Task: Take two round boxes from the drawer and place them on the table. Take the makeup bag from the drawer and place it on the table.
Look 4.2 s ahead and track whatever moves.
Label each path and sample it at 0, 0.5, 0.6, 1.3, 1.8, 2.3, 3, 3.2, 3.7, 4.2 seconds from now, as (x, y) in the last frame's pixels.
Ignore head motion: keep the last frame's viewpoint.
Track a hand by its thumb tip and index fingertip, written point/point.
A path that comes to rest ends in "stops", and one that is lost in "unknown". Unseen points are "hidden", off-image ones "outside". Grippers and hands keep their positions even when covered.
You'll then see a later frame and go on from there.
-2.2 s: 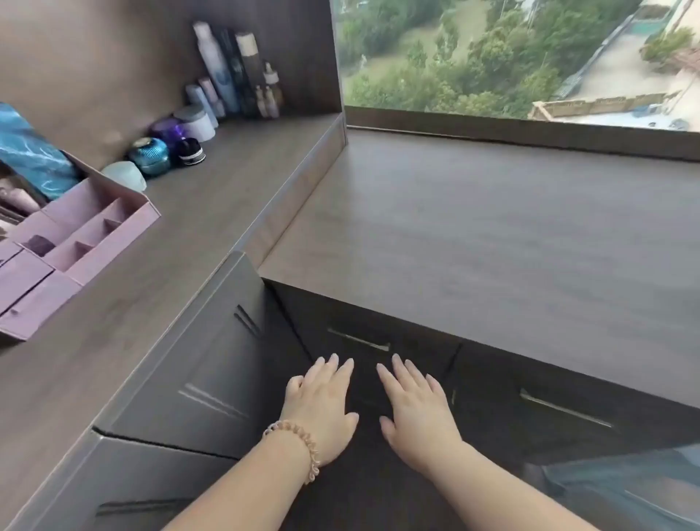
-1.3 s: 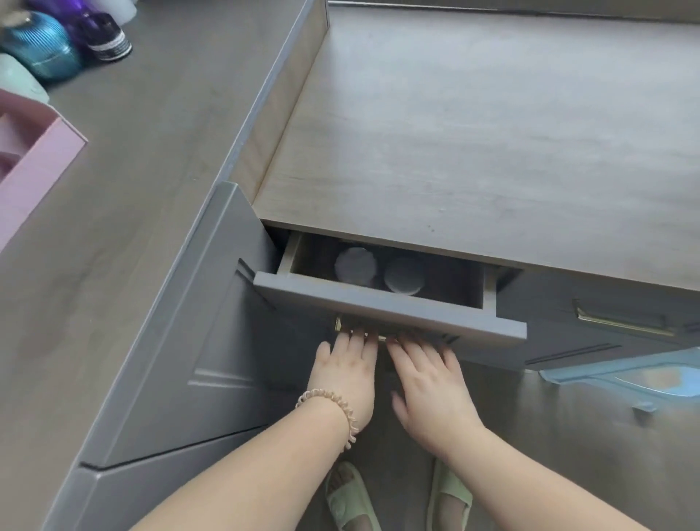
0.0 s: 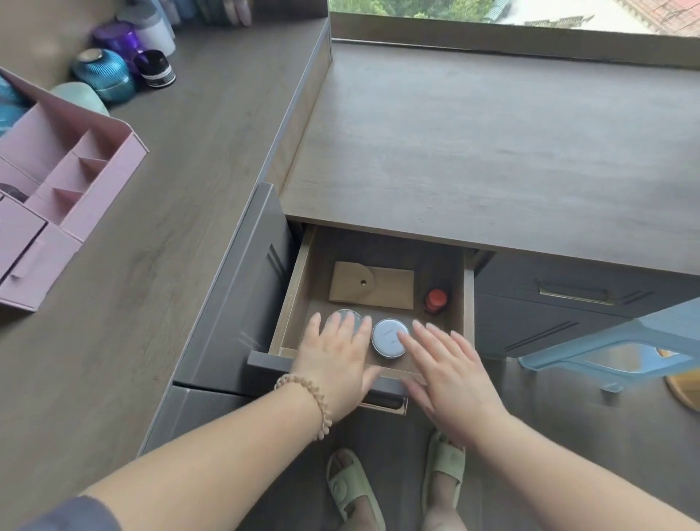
round box with marbled lid: (347, 322) (347, 311) (348, 312) (560, 245) outside outside outside outside stops
round box with plain silver lid: (389, 338) (381, 314) (382, 315) (677, 252) outside outside outside outside outside outside
left hand: (382, 361)/(370, 308) (349, 345)/(351, 307) (348, 334)/(351, 311) (551, 277)/(543, 220) outside outside outside outside (651, 236)/(601, 200) (440, 312)/(401, 281)
right hand: (405, 377)/(404, 338) (392, 356)/(374, 311) (394, 352)/(373, 315) (578, 298)/(582, 233) outside outside outside outside (678, 250)/(655, 203) (466, 314)/(439, 281)

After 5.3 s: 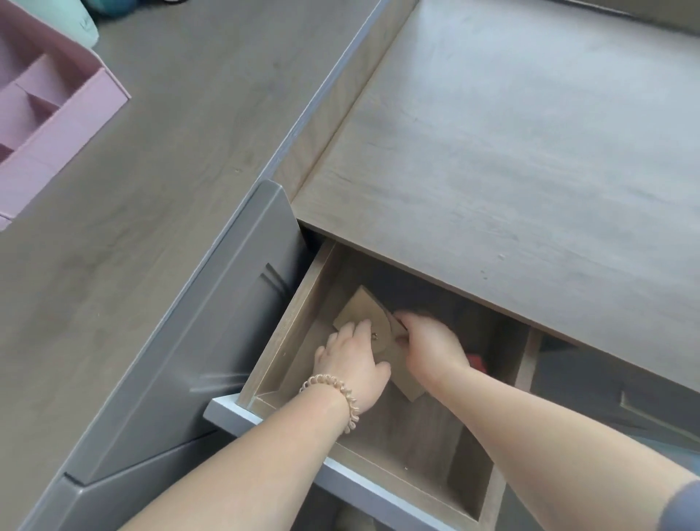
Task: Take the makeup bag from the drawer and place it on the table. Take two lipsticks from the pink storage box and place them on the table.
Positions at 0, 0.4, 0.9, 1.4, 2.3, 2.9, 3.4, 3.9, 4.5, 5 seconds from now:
beige makeup bag: (383, 342) (486, 308) outside outside outside outside hidden hidden hidden hidden
left hand: (383, 356)/(368, 316) (495, 290)/(418, 229) outside unknown
right hand: (403, 336)/(390, 314) (524, 319)/(523, 308) outside unknown

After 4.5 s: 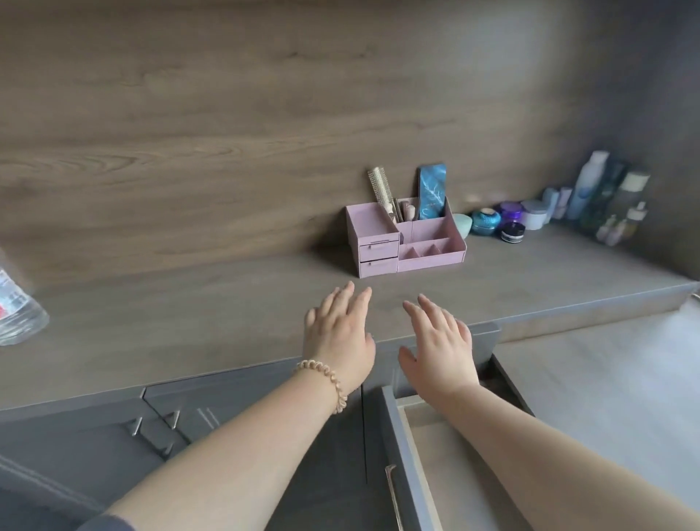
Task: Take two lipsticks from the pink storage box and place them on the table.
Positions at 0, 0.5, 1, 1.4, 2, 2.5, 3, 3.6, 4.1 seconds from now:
small pink organizer drawer: (378, 266) (378, 266) (375, 268) (373, 274) (383, 282) stops
black lipstick: hidden hidden hidden hidden (369, 266) (371, 269) (370, 275) (385, 268) (503, 294)
pink lip gloss tube: hidden hidden hidden hidden (384, 275) (385, 279) (385, 277) (407, 265) (537, 303)
cream lip gloss cap with applicator: hidden hidden hidden hidden (387, 282) hidden hidden (417, 269) (553, 309)
left hand: (367, 327)/(366, 281) (350, 275)/(354, 239) (350, 267)/(360, 232) (357, 275)/(362, 233) (360, 270)/(362, 234) (371, 274)/(367, 253) (378, 281)/(379, 277) (377, 271)/(380, 270) (508, 301)/(505, 294)
right hand: (401, 340)/(404, 297) (386, 293)/(385, 260) (376, 284)/(370, 263) (378, 285)/(376, 272) (388, 298)/(381, 294) (386, 271)/(399, 287) (382, 272)/(400, 285) (413, 268)/(415, 272) (544, 311)/(551, 308)

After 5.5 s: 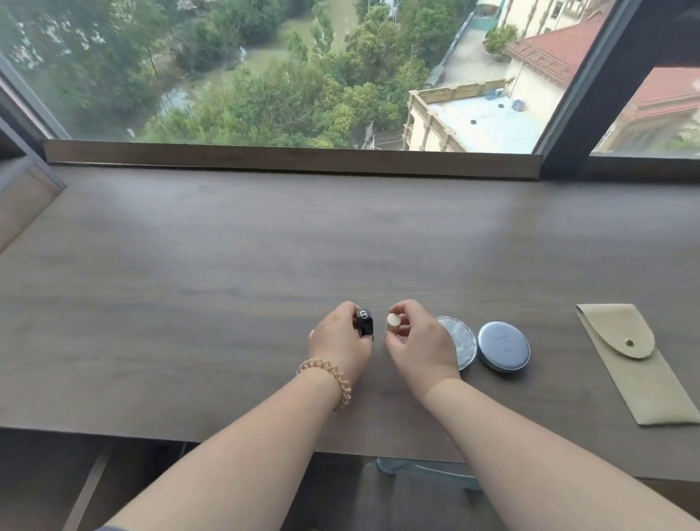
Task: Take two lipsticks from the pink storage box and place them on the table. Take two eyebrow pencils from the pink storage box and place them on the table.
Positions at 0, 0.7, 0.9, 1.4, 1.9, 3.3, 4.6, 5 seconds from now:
left hand: (368, 326)/(364, 323) (359, 328)/(337, 285) (265, 315)/(229, 260) outside unknown
right hand: (390, 332)/(389, 320) (378, 339)/(395, 291) (299, 321)/(310, 268) outside outside outside outside unknown

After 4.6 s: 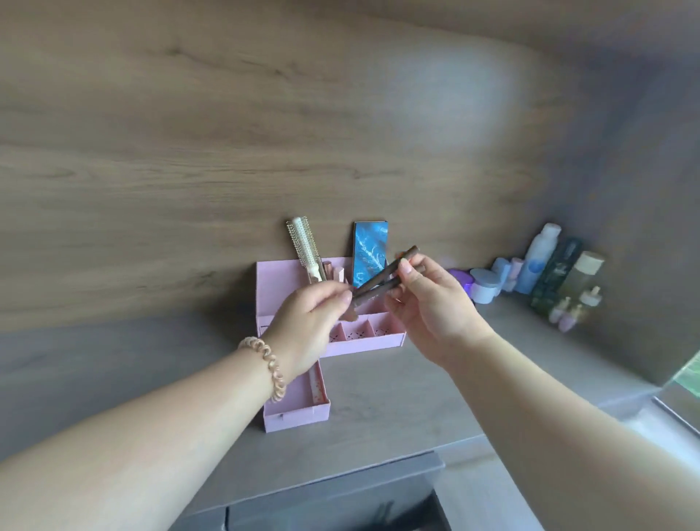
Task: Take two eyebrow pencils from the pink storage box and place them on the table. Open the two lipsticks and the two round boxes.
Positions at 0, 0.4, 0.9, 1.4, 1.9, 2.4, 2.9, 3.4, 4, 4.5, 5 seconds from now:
pair of brown eyebrow pencils: (382, 280) (532, 427) hidden hidden hidden hidden hidden hidden hidden hidden hidden
left hand: (350, 292)/(361, 299) (474, 432)/(489, 453) unknown
right hand: (397, 265)/(406, 273) (561, 393)/(565, 396) unknown

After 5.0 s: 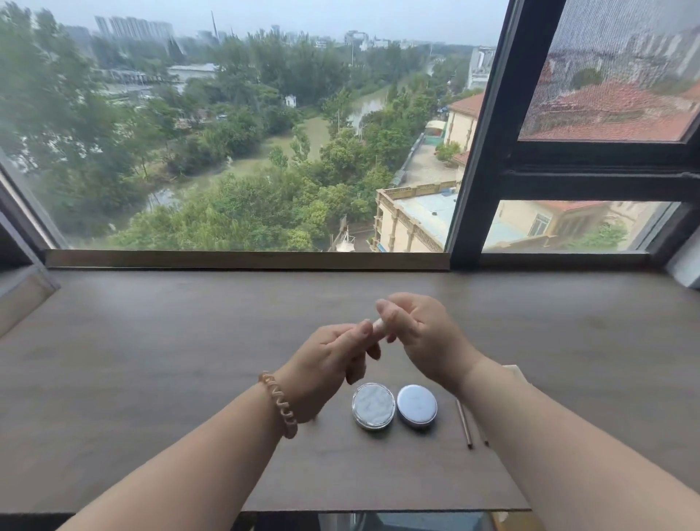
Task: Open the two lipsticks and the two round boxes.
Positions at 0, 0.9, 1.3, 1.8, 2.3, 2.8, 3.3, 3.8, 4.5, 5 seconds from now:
black lipstick: (309, 401) (309, 401) (309, 401) (309, 401) (309, 401) (309, 401) (309, 401) (309, 401) (309, 401) (296, 370)
pink lip gloss tube: (370, 333) (372, 341) (368, 348) (348, 354) (315, 355) (305, 386) (326, 406) (328, 410) stops
cream lip gloss cap with applicator: (380, 326) (388, 333) (380, 344) (371, 350) (378, 349) (351, 384) (336, 397) stops
left hand: (377, 320)/(383, 358) (379, 337)/(376, 353) (376, 346)/(366, 362) (360, 350)/(352, 370) (326, 347)/(326, 369) (316, 400)/(310, 392) (334, 408)/(332, 408) (334, 410)/(332, 412) (311, 408)/(295, 389) (301, 368)/(301, 372)
right hand: (378, 302)/(387, 334) (377, 326)/(382, 340) (366, 328)/(378, 346) (360, 357)/(364, 352) (375, 350)/(377, 349) (350, 391)/(354, 389) (334, 399)/(336, 396) (334, 399)/(337, 396) (346, 432)/(346, 387) (340, 385)/(344, 359)

